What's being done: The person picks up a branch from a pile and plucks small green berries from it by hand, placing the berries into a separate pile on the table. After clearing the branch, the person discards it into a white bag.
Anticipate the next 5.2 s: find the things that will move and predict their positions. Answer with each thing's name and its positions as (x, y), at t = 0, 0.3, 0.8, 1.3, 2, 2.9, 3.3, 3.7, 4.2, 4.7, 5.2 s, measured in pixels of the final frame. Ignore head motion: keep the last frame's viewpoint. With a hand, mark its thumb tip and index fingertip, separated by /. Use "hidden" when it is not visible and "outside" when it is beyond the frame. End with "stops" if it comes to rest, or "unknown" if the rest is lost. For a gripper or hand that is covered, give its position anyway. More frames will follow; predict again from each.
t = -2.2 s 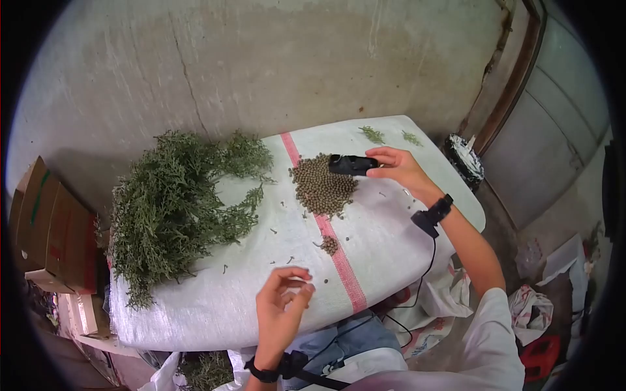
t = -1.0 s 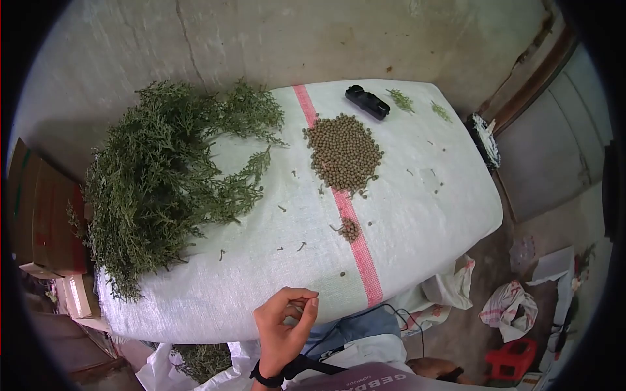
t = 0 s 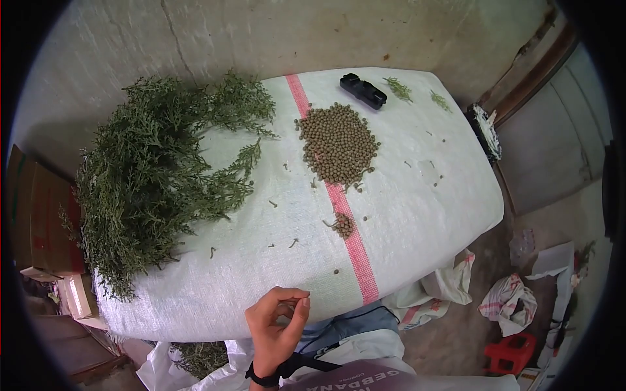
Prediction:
bunch of green sprigs: hidden hidden hidden hidden (222, 341) (246, 295) (239, 299) (223, 303) (238, 306) (232, 309) (228, 312)
left hand: (305, 300)/(303, 297) (303, 300)/(300, 297) (292, 296)/(285, 283) (235, 295)/(231, 273) (190, 318)/(206, 320) (216, 286)/(223, 273) (202, 278)/(214, 280) (202, 273)/(209, 274) (218, 283)/(216, 280) (207, 286)/(209, 288) (218, 283)/(218, 281)
right hand: (414, 370)/(407, 370) (417, 365)/(410, 366) (405, 340)/(399, 332) (222, 239)/(224, 221) (253, 260)/(239, 247) (227, 277)/(218, 257) (231, 174)/(224, 163) (209, 293)/(212, 282) (170, 187)/(180, 182) (251, 292)/(232, 284) (254, 322)/(224, 311)

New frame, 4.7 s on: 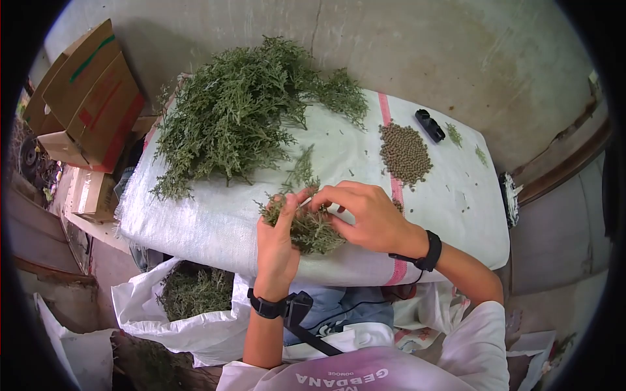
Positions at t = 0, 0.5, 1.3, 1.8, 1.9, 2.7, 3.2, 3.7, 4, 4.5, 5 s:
bunch of green sprigs: (307, 227) (303, 228) (306, 239) (305, 228) (300, 227) (287, 242) (305, 237) (329, 246) (345, 252) (349, 254) (353, 241)
left hand: (298, 198)/(295, 203) (299, 206)/(299, 205) (313, 215)/(309, 202) (296, 200)/(295, 199) (290, 201)/(290, 203) (286, 210)/(280, 210) (301, 202)/(288, 216) (324, 219)/(305, 228) (349, 224)/(329, 229) (331, 209)/(331, 215) (340, 215)/(336, 210)
right hand: (333, 216)/(322, 203) (334, 235)/(311, 219) (322, 188)/(315, 180) (328, 209)/(332, 201) (318, 223)/(319, 212) (291, 85)/(298, 82) (374, 162)/(366, 158) (367, 242)/(359, 235) (375, 239)/(371, 237) (434, 210)/(429, 191) (387, 252)/(367, 242)

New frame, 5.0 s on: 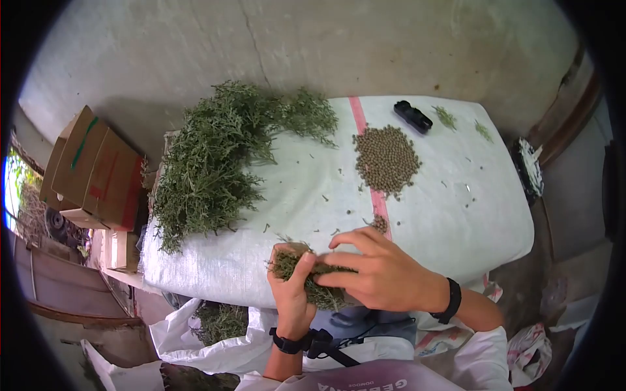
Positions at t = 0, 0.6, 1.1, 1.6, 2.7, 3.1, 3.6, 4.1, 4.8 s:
bunch of green sprigs: (311, 278) (287, 269) (285, 268) (293, 272) (340, 281) (327, 281) (325, 277) (331, 276) (380, 289)
left hand: (299, 253)/(297, 247) (279, 248)/(269, 244) (279, 248)/(272, 249) (283, 250)/(277, 245) (335, 244)/(343, 243) (321, 245)/(335, 242) (328, 250)/(337, 246) (331, 251)/(333, 248) (397, 270)/(389, 267)
right hand: (349, 285)/(319, 281) (264, 148)/(267, 140) (310, 181)/(316, 178) (353, 260)/(358, 260) (380, 219)/(377, 212) (351, 212)/(350, 208) (348, 234)/(345, 227) (359, 248)/(361, 238) (407, 271)/(407, 260)

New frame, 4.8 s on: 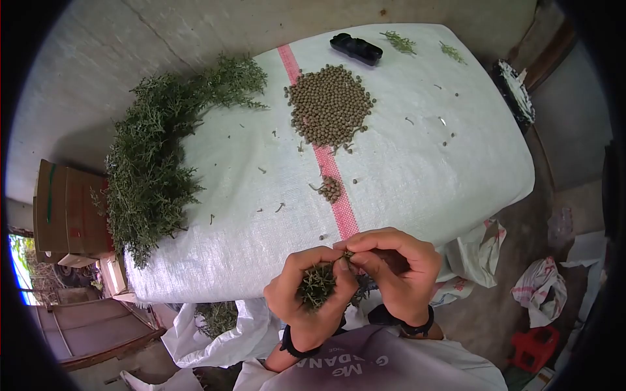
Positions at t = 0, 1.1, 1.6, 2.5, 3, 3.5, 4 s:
bunch of green sprigs: (321, 285) (289, 287) (284, 286) (282, 278) (273, 279) (274, 278) (277, 271)
small green sprig: hidden hidden hidden (349, 269) (360, 250) (343, 272) (358, 200)
left hand: (342, 257)/(329, 255) (314, 265)/(299, 255) (309, 268)/(297, 255) (258, 231)/(291, 215) (265, 240)/(278, 222) (277, 248)/(283, 238) (270, 238)/(276, 236)
right hand: (357, 256)/(353, 242) (326, 261)/(322, 253) (320, 262)/(318, 253) (314, 274)/(318, 259) (320, 258)/(324, 245) (305, 274)/(310, 262) (332, 211)/(337, 201)

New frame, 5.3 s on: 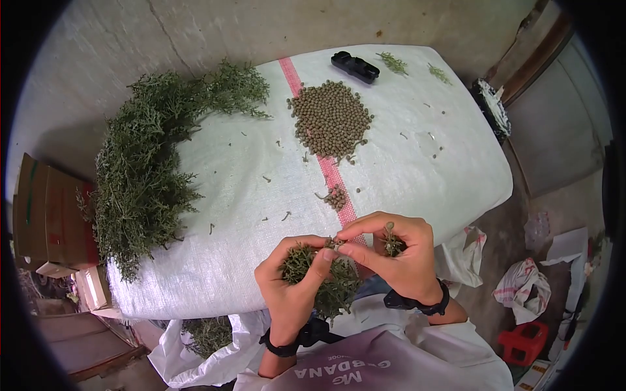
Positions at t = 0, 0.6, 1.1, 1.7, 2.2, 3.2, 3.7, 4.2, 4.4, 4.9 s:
bunch of green sprigs: (317, 274) (321, 279) (320, 279) (312, 280) (315, 279) (318, 282) (313, 279) (309, 285) (312, 290) (267, 285)
small green sprig: (392, 241) (377, 270) (376, 258) (369, 261) (381, 272) (381, 271) (370, 272) (365, 266) (363, 259) (402, 321)
left hand: (325, 250)/(320, 243) (335, 264)/(329, 258) (339, 270)/(331, 263) (334, 277)/(326, 267) (327, 267)/(325, 261) (333, 267)/(332, 261) (325, 276)/(322, 270) (330, 283)/(324, 273) (330, 283)/(321, 272) (325, 301)/(324, 300)
right hand: (348, 248)/(344, 236) (344, 257)/(351, 257) (344, 251)/(343, 268) (340, 264)/(335, 285) (341, 272)/(341, 262) (343, 265)/(340, 256) (345, 262)/(345, 258) (337, 255)/(346, 275) (330, 258)/(344, 288) (324, 284)/(364, 300)

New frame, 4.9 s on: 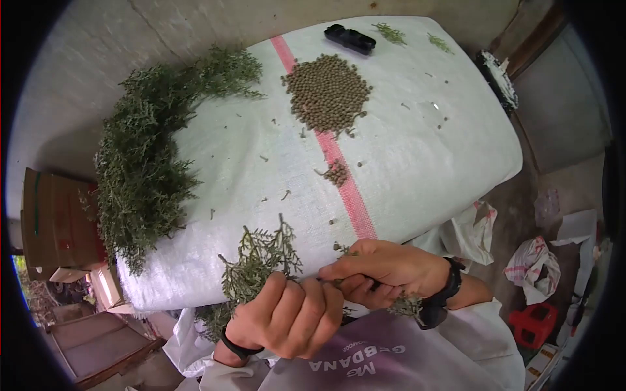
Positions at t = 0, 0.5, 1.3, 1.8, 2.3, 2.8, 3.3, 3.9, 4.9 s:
bunch of green sprigs: (262, 269) (284, 280) (313, 286) (270, 270) (293, 271) (301, 258) (283, 259) (304, 277) (321, 281)
small green sprig: (406, 305) (388, 287) (363, 262) (395, 300) (380, 253) (370, 232) (381, 224) (378, 255) (397, 255)
left hand: (325, 283)/(322, 283) (305, 275)/(296, 266) (329, 278)/(319, 266) (322, 285)/(318, 272) (308, 252)/(303, 247) (311, 234)/(314, 229) (285, 232)/(285, 227) (308, 253)/(308, 248) (344, 269)/(333, 258)
right hand: (322, 266)/(366, 282) (337, 275)/(328, 254) (332, 263)/(341, 273) (343, 241)/(363, 269) (333, 253)/(326, 233) (327, 231)/(322, 214) (341, 221)/(335, 209) (338, 252)/(338, 244) (350, 268)/(342, 244)

